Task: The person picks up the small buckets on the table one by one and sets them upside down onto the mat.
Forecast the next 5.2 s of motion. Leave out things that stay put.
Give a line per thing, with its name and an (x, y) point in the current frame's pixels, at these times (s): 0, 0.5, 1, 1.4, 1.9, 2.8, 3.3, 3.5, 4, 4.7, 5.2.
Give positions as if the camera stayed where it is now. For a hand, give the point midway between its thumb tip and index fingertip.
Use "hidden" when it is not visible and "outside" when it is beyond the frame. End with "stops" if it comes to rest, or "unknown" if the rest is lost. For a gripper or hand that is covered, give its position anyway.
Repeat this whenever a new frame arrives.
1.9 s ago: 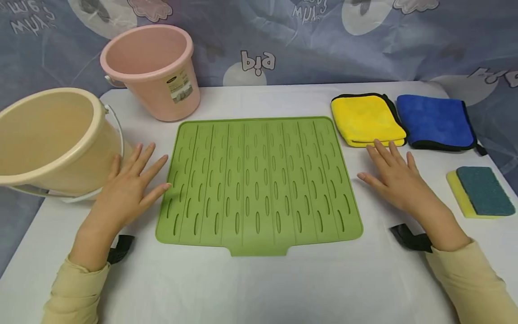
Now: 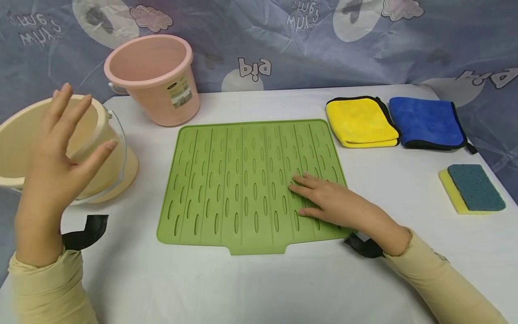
beige plastic bucket: (71, 148) (71, 148) (76, 147) (74, 149) (72, 153) (150, 142) (171, 142) (174, 138) (199, 146) (230, 166) (246, 191)
left hand: (108, 120) (89, 122) (97, 129) (55, 121) (12, 123) (94, 122) (120, 127) (118, 125) (139, 125) (174, 134) (193, 149)

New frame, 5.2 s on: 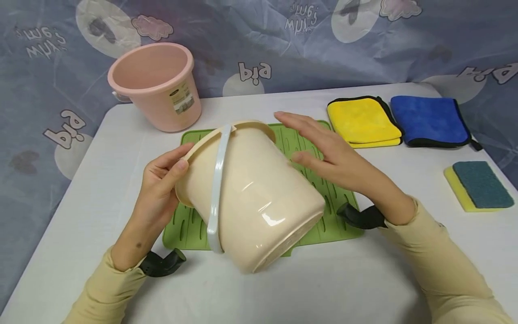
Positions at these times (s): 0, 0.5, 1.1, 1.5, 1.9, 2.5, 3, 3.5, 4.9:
beige plastic bucket: (249, 193) (254, 221) (259, 160) (261, 151) (243, 156) (225, 151) (225, 147) (232, 141) (238, 155)
left hand: (196, 152) (204, 162) (186, 151) (212, 158) (193, 148) (173, 138) (174, 137) (184, 140) (207, 152)
right hand: (289, 138) (275, 144) (316, 97) (317, 97) (303, 109) (287, 123) (264, 170) (277, 141) (278, 142)

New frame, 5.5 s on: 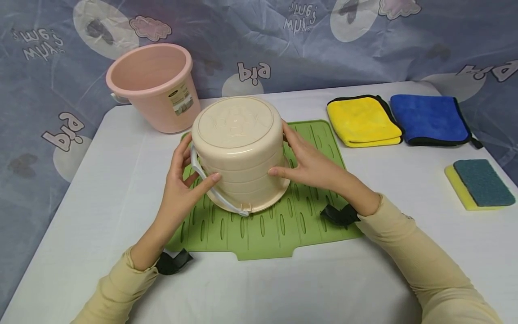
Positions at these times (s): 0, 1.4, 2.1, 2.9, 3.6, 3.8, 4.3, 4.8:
pink plastic bucket: (155, 88) (155, 88) (155, 88) (155, 88) (160, 86) (157, 85) (150, 86) (151, 100)
left hand: (210, 155) (168, 143) unknown
right hand: (278, 143) (356, 135) (355, 137) (355, 140) (335, 165) stops

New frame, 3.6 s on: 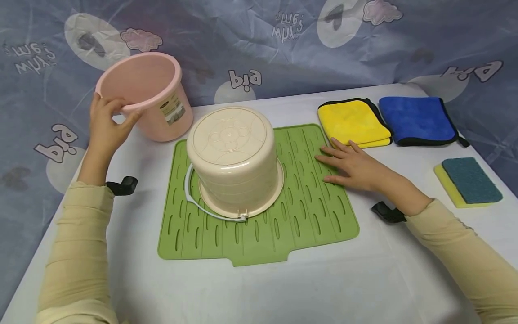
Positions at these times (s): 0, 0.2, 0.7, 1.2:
pink plastic bucket: (146, 96) (142, 96) (134, 97) (132, 110)
left hand: (140, 109) (142, 112) (136, 113) (117, 113)

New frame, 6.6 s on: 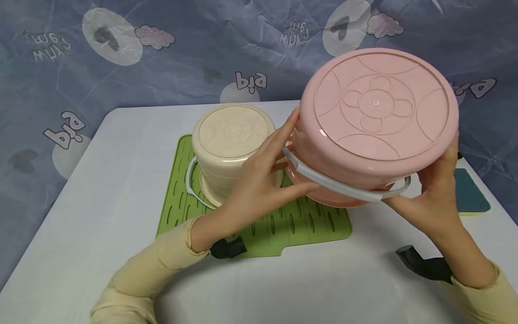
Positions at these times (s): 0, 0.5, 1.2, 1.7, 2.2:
pink plastic bucket: (369, 129) (354, 138) (335, 146) (321, 139) hidden
left hand: (314, 151) (314, 148) (306, 153) (295, 146) unknown
right hand: (408, 159) (396, 156) (370, 153) (356, 146) unknown

